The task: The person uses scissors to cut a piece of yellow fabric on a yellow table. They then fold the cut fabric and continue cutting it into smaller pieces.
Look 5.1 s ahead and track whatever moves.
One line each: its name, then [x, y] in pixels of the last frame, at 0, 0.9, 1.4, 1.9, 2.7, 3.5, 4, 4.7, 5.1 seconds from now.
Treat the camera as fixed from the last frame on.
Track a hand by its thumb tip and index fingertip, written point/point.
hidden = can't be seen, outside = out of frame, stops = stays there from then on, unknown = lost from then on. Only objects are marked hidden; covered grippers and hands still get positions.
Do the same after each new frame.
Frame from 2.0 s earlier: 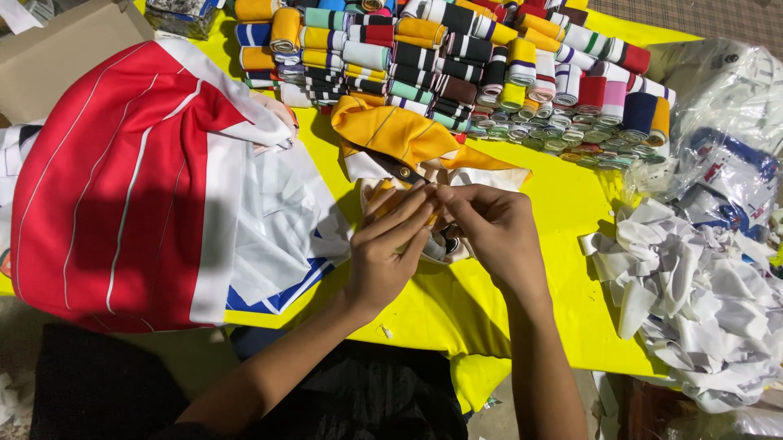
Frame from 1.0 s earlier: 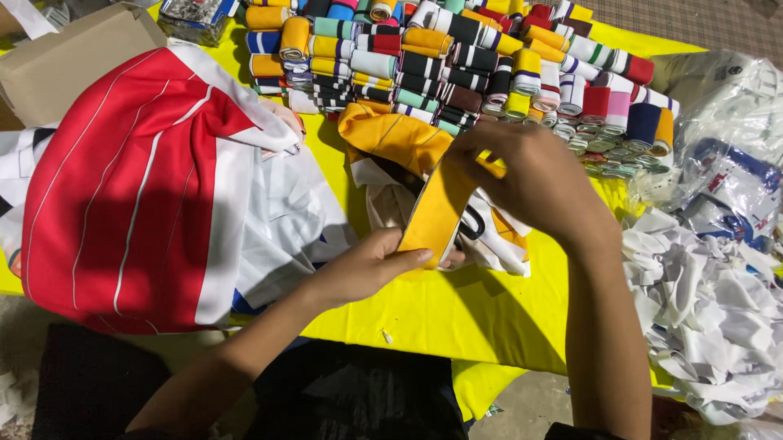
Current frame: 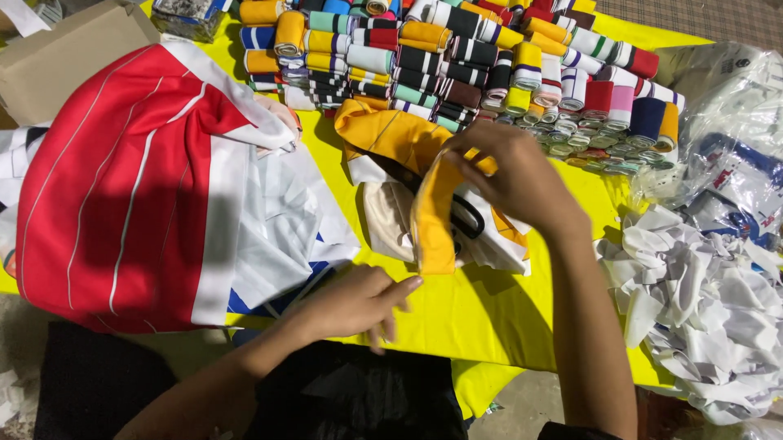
yellow fabric strip: [436, 210] [431, 208] [430, 212] [429, 215] [425, 208] [418, 189] [417, 187] [412, 189] [416, 184]
left hand: [417, 281]/[403, 316] [423, 169]/[430, 154] [413, 178]/[431, 168] [423, 181]/[433, 169] [409, 175]/[427, 173] [424, 182]/[421, 148] [419, 180]/[426, 158] [415, 184]/[425, 168] [419, 184]/[421, 155]
right hand: [455, 166]/[443, 159] [425, 174]/[430, 160] [445, 171]/[437, 157] [435, 179]/[434, 160] [446, 178]/[434, 169] [432, 179]/[433, 162] [438, 175]/[430, 165] [443, 177]/[431, 166] [427, 186]/[433, 170]

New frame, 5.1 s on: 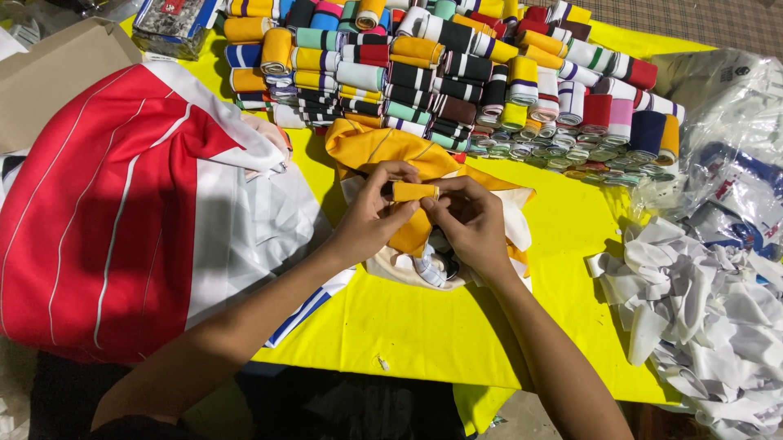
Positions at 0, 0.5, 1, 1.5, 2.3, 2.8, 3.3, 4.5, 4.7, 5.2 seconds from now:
yellow fabric strip: [414, 203] [414, 207] [411, 195] [412, 198] [411, 197] [419, 192] [417, 194] outside outside [379, 11]
left hand: [416, 203]/[418, 174] [411, 194]/[422, 178] [404, 191]/[418, 168] [411, 197]/[416, 167] [415, 201]/[424, 179] [420, 201]/[418, 173] [416, 201]/[419, 176] [377, 7]/outside [383, 17]/[374, 8] [374, 17]/[375, 21]
right hand: [424, 205]/[431, 188] [430, 201]/[429, 185] [435, 196]/[429, 157] [426, 202]/[432, 184] [431, 200]/[433, 195] [424, 201]/[432, 181] [426, 201]/[429, 187] outside outside [392, 20]/[391, 12]

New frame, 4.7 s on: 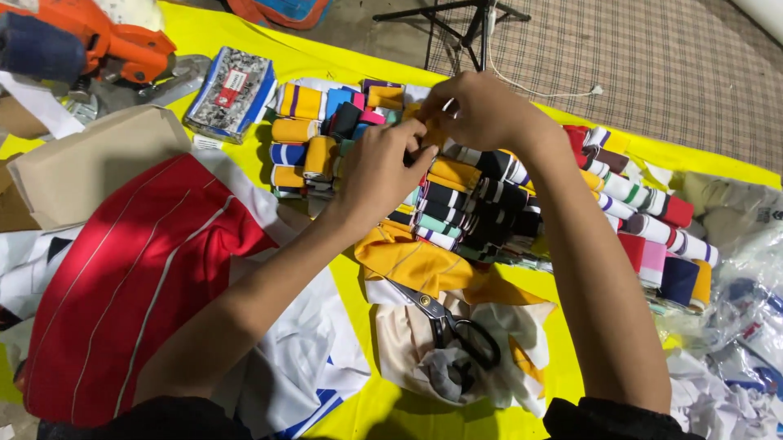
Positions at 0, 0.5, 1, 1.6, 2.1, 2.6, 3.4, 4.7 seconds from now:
yellow fabric strip: [432, 130] [430, 137] [437, 147] [446, 160] stops
large black scissors: [427, 303] [427, 303] [427, 303] [427, 303] [432, 294] [437, 298] [493, 284] [486, 270]
yellow and cream fabric piece: [450, 296] [450, 296] [450, 296] [450, 296] [465, 321] [456, 328] [445, 347] [398, 328]
left hand: [435, 148]/[427, 136] [425, 146]/[425, 147] [414, 170]/[416, 154] [447, 372]/[453, 330] [418, 291]/[429, 274] [393, 264]/[402, 259] [443, 334]/[467, 301] [435, 342]/[440, 321]
right hand: [434, 118]/[423, 116] [441, 139]/[440, 132] [437, 159]/[438, 140] [467, 359]/[487, 338] [458, 380]/[478, 355] [478, 407]/[479, 364] [531, 402]/[506, 366] [489, 381]/[475, 359]

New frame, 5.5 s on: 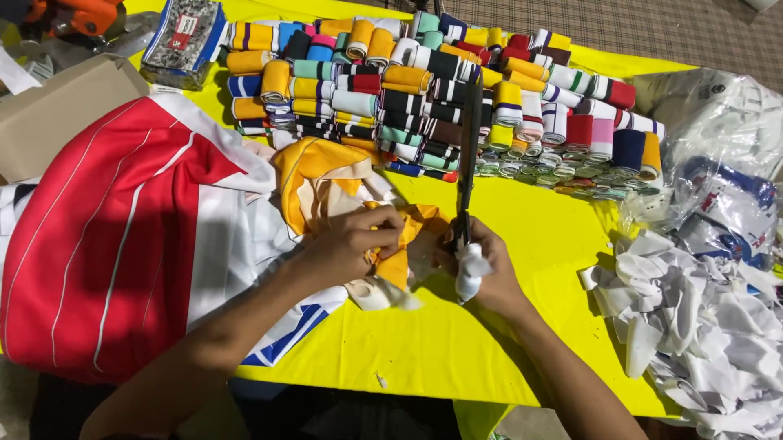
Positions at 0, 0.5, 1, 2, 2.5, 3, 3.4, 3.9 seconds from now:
large black scissors: [465, 189] [450, 188] [490, 183] [484, 186] [504, 180] [454, 197] [488, 182] [478, 182]
yellow and cream fabric piece: [355, 210] [352, 212] [364, 222] [354, 214] [354, 221] [354, 224] [365, 242] [360, 238]
left hand: [397, 256]/[380, 255] [400, 248]/[399, 257] [382, 220]/[395, 218] [417, 266]/[423, 212] [404, 274]/[420, 253] [436, 319]/[422, 244] [427, 253]/[424, 222] [432, 241]/[448, 231]
right hand: [427, 269]/[442, 246] [427, 256]/[434, 246] [440, 240]/[455, 227] [447, 247]/[449, 237] [464, 247]/[462, 229] [456, 258]/[453, 243] [467, 237]/[468, 226] [451, 246]/[460, 230]

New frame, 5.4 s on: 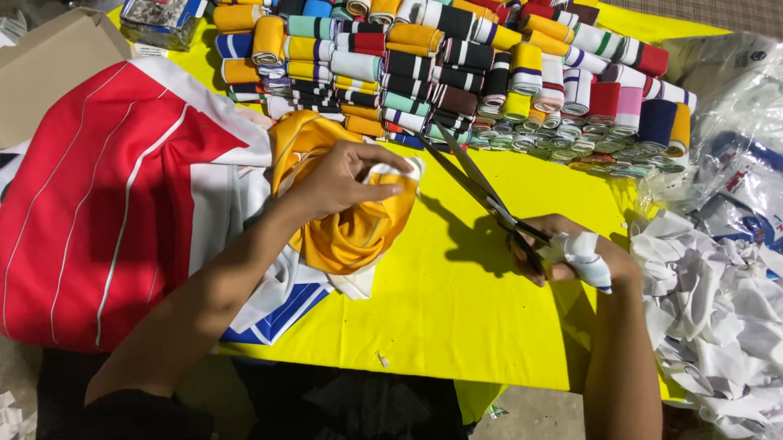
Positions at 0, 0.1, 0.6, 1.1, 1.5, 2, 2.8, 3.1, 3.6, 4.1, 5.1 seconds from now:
large black scissors: [494, 207] [497, 212] [487, 226] [484, 229] [485, 228] [482, 228] [478, 231] [475, 228] [468, 228] stops
left hand: [400, 194]/[411, 167] [396, 182]/[406, 156] [409, 207]/[424, 184] [413, 219]/[429, 196] [414, 219]/[431, 196] [413, 218]/[431, 195] [413, 222]/[431, 199] [406, 225]/[425, 193] stops
right hand: [548, 276]/[519, 268] [557, 284]/[529, 235] [542, 276]/[528, 237] [540, 278]/[528, 240] [524, 277]/[530, 268] [534, 287]/[535, 275] [514, 281]/[528, 279] [519, 274]/[532, 282] [515, 271]/[530, 278] [509, 275]/[523, 279] [503, 273]/[517, 280]

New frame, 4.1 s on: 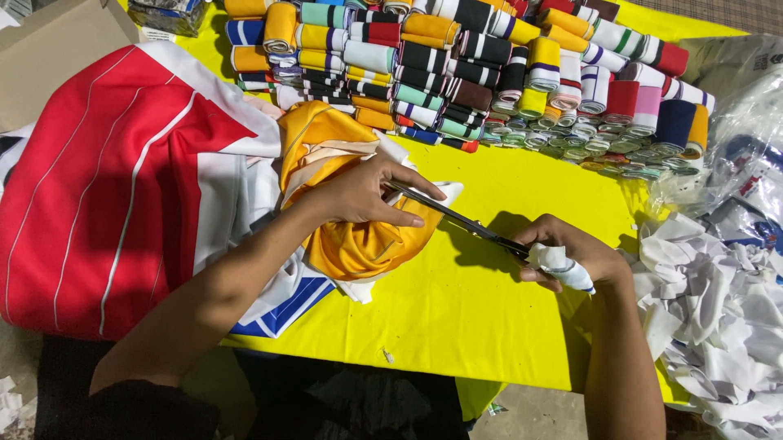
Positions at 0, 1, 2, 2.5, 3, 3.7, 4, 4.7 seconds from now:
left hand: [415, 225]/[435, 194] [416, 227]/[437, 195] [414, 228]/[438, 194] [413, 226]/[437, 192] [421, 188]/[432, 167] [422, 195]/[428, 177] stops

